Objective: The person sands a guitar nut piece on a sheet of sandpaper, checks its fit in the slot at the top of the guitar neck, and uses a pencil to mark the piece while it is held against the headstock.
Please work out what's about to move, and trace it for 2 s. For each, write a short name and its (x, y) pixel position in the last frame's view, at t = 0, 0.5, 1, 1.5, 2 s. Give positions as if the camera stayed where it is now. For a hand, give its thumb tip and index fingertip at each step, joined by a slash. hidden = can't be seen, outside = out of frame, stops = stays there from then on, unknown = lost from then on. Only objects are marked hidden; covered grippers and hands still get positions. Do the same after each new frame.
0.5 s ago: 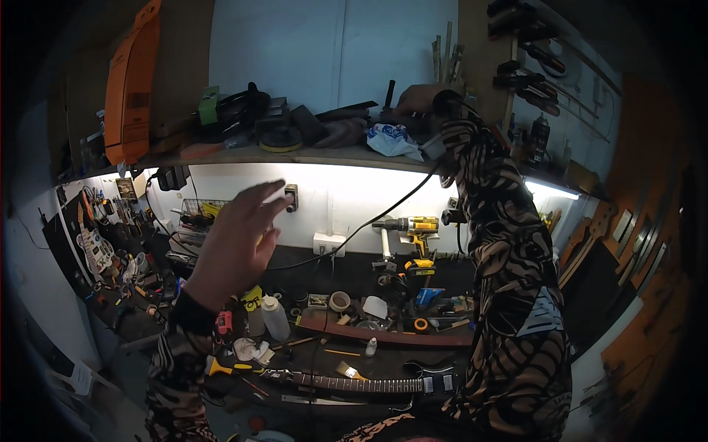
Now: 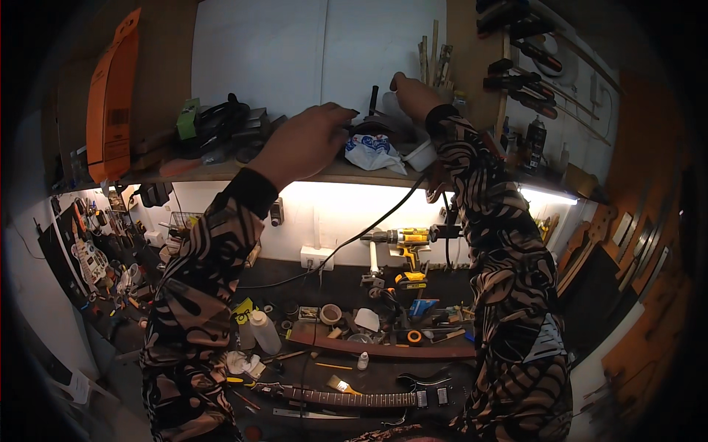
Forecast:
grey sandpaper sheet: (394, 106) (395, 110) (378, 118) (379, 111) (393, 96)
dark reddish-brown sandpaper sheet: (376, 127) (385, 127) (374, 135) (376, 137) (390, 130)
left hand: (343, 135)/(352, 114) (379, 138)/(377, 135) (371, 155)/(363, 153) (373, 161)/(368, 158) (383, 140)/(386, 132)
right hand: (395, 94)/(398, 92) (395, 96)/(398, 92) (383, 115)/(387, 110) (382, 116)/(390, 112) (398, 104)/(400, 103)

